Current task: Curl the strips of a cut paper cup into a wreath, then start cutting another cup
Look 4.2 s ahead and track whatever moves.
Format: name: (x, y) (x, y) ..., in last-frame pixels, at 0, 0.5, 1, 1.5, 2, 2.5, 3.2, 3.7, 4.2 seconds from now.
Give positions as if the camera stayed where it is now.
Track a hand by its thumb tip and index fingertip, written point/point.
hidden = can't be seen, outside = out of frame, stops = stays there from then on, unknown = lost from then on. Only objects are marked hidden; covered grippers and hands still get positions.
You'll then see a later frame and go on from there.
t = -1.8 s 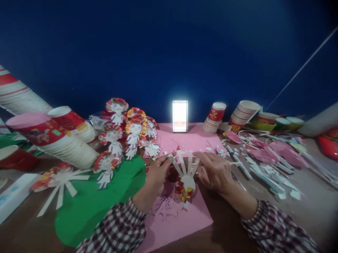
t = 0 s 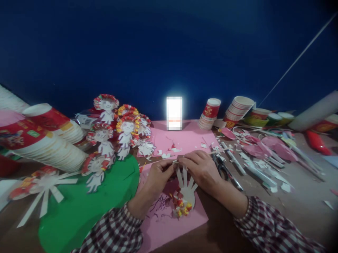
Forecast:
paper cup cut into strips: (185, 195) (185, 195) (185, 196) (185, 196) (183, 198) (184, 197) (183, 198) (180, 202) (179, 202)
thin wooden stick: (186, 159) (188, 161) (187, 161) (190, 161) (190, 162) (190, 162) (191, 163) (190, 166) (193, 165)
left hand: (178, 164)/(180, 164) (179, 165)/(181, 164) (179, 166)/(182, 162) (178, 163)/(178, 169) (177, 165)/(178, 169) (178, 168)/(180, 168) (179, 169)/(180, 171) (177, 171)/(175, 175) (178, 164)/(176, 173)
right hand: (183, 165)/(179, 161) (184, 165)/(177, 161) (184, 166)/(178, 163) (184, 166)/(179, 164) (182, 166)/(179, 164) (182, 165)/(182, 166) (182, 166)/(180, 167) stops

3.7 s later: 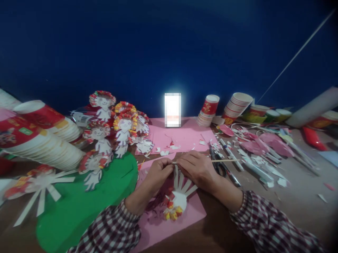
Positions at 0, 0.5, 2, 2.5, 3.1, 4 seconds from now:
paper cup cut into strips: (178, 198) (177, 198) (176, 190) (176, 191) (177, 192) (175, 186)
left hand: (176, 168)/(173, 171) (176, 161)/(174, 170) (179, 166)/(179, 164) (176, 161)/(174, 169) (176, 162)/(176, 168) (178, 166)/(175, 156)

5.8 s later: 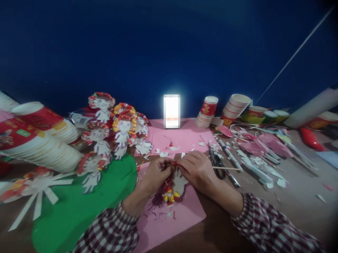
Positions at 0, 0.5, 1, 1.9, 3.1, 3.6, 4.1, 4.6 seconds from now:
left hand: (178, 167)/(177, 162) (176, 164)/(175, 170) (177, 163)/(176, 168) (177, 164)/(173, 160) (177, 164)/(174, 170) (178, 165)/(176, 165) (177, 161)/(177, 159) (177, 166)/(179, 166)

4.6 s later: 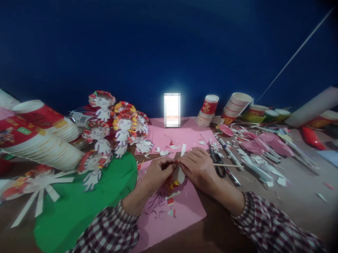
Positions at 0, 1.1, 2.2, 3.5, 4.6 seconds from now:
left hand: (178, 165)/(180, 164) (178, 164)/(178, 164) (176, 162)/(175, 169) (176, 163)/(177, 160) (173, 163)/(174, 158)

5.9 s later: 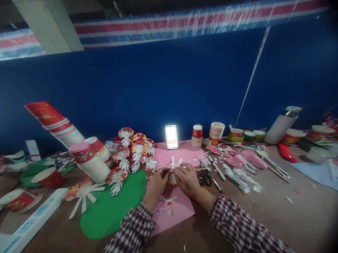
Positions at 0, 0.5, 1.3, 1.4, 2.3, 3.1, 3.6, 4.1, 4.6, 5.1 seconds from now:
paper cup cut into strips: (173, 177) (171, 177) (171, 180) (169, 175) (154, 166) (169, 173) (172, 175) (174, 177) (174, 178) (172, 182)
thin wooden stick: (183, 170) (180, 171) (181, 173) (177, 168) (165, 153) (174, 166) (180, 167) (182, 170) (181, 170) (184, 174)
left hand: (170, 172)/(170, 170) (169, 174)/(169, 172) (168, 175)/(169, 174) (166, 172)/(166, 171) (150, 162)/(147, 161) (165, 167)/(164, 166) (170, 169)/(169, 169) (171, 172)/(170, 172) (171, 173)/(171, 169) (168, 166)/(167, 166)
right hand: (177, 175)/(172, 171) (175, 174)/(171, 172) (174, 175)/(169, 172) (175, 175)/(171, 171) (173, 196)/(170, 196) (173, 184)/(169, 183) (176, 173)/(174, 171) (175, 175)/(175, 174) (175, 176)/(173, 173) (175, 179)/(174, 178)

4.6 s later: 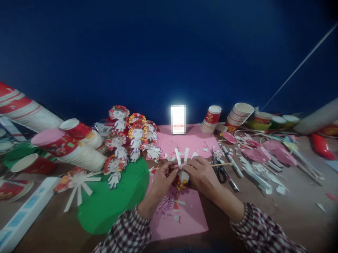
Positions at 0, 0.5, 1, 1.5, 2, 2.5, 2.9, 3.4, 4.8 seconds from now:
paper cup cut into strips: (182, 175) (180, 179) (180, 175) (182, 184) (182, 188) (183, 189) stops
thin wooden stick: (191, 166) (195, 171) (205, 166) (193, 158) (191, 159) (191, 159) (192, 161) (193, 159) (193, 162)
left hand: (178, 169)/(177, 163) (175, 161)/(173, 158) (175, 155)/(174, 156) (180, 160)/(177, 158) (181, 163)/(180, 161) (182, 162)/(181, 161) (182, 163)/(182, 161) (179, 160)/(180, 162) (183, 165)/(184, 165)
right hand: (184, 173)/(181, 168) (183, 175)/(182, 174) (193, 172)/(189, 169) (189, 163)/(183, 160) (188, 163)/(182, 160) (187, 163)/(182, 160) (187, 163)/(181, 160) (187, 163)/(181, 161) (185, 163)/(184, 164)

